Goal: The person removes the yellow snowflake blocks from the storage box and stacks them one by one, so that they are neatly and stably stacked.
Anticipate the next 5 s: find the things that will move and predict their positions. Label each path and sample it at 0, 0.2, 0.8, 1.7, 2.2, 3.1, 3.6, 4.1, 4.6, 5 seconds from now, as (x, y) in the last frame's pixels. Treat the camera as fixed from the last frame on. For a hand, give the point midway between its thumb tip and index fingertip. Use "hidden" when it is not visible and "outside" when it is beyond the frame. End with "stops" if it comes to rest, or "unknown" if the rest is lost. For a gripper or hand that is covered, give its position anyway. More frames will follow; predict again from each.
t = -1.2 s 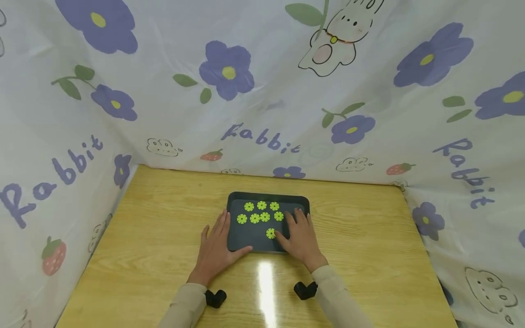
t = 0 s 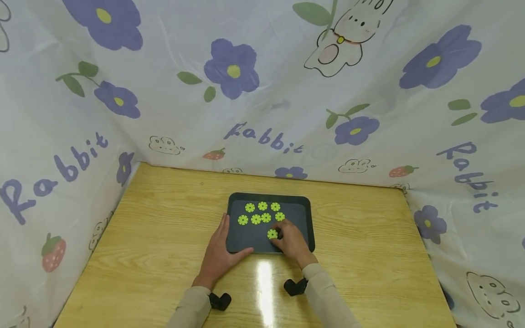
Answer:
yellow snowflake block: (272, 234) (272, 234) (272, 237) (319, 221) (324, 235) (326, 239) stops
right hand: (263, 233) (262, 234) (263, 236) (308, 220) (315, 233) (317, 238) (318, 220) (278, 214) (271, 220) (270, 219)

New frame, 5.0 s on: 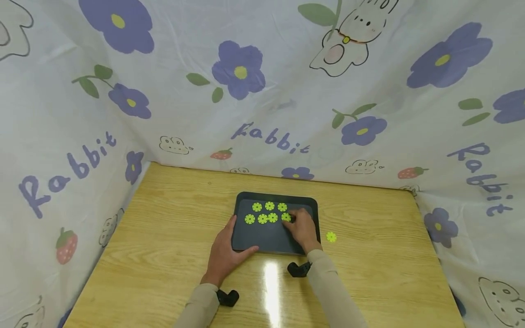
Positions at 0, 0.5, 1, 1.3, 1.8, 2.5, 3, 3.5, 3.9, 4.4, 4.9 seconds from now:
yellow snowflake block: (286, 217) (286, 219) (302, 216) (325, 217) (336, 233) (332, 236) stops
right hand: (277, 216) (277, 218) (292, 216) (314, 217) (326, 231) (323, 234) (322, 234) (323, 229) (310, 208) (277, 206) (265, 218)

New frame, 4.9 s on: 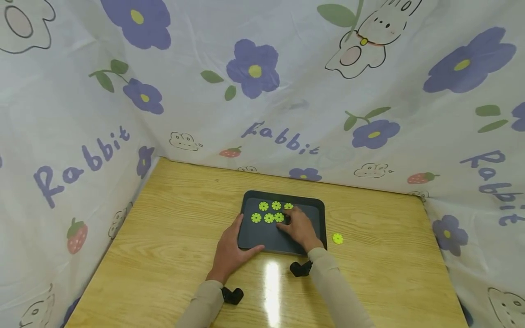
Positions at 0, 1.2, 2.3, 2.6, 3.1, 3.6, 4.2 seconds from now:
yellow snowflake block: (279, 218) (286, 219) (346, 232) (341, 237) stops
right hand: (271, 217) (277, 218) (336, 230) (332, 236) (330, 236) stops

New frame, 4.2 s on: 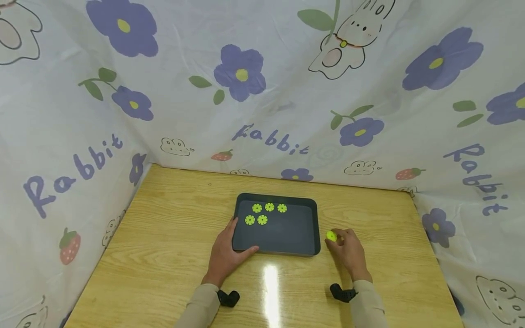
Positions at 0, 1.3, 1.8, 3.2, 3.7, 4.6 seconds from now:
yellow snowflake block: (282, 208) (282, 208) (282, 208) (284, 214) (306, 207) (339, 235)
right hand: (321, 234) (312, 204) (276, 209) (276, 214) (297, 208) (330, 234)

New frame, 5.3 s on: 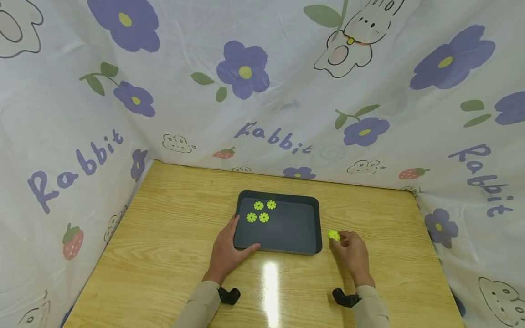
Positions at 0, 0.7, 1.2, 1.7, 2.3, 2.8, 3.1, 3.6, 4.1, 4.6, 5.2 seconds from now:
yellow snowflake block: (264, 217) (264, 217) (264, 217) (264, 217) (264, 217) (263, 219) (264, 220) (282, 215) (311, 210) (335, 222) (335, 235)
right hand: (326, 235) (327, 231) (321, 209) (275, 204) (255, 217) (254, 217) (254, 218) (273, 215) (301, 209) (325, 220) (326, 233)

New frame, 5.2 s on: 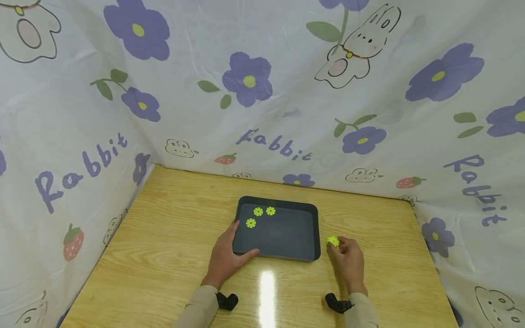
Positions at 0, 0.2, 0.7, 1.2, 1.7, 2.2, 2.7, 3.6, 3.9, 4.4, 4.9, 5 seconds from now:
right hand: (324, 239) (324, 239) (324, 239) (322, 238) (324, 235) (310, 209) (269, 211) (262, 213) stops

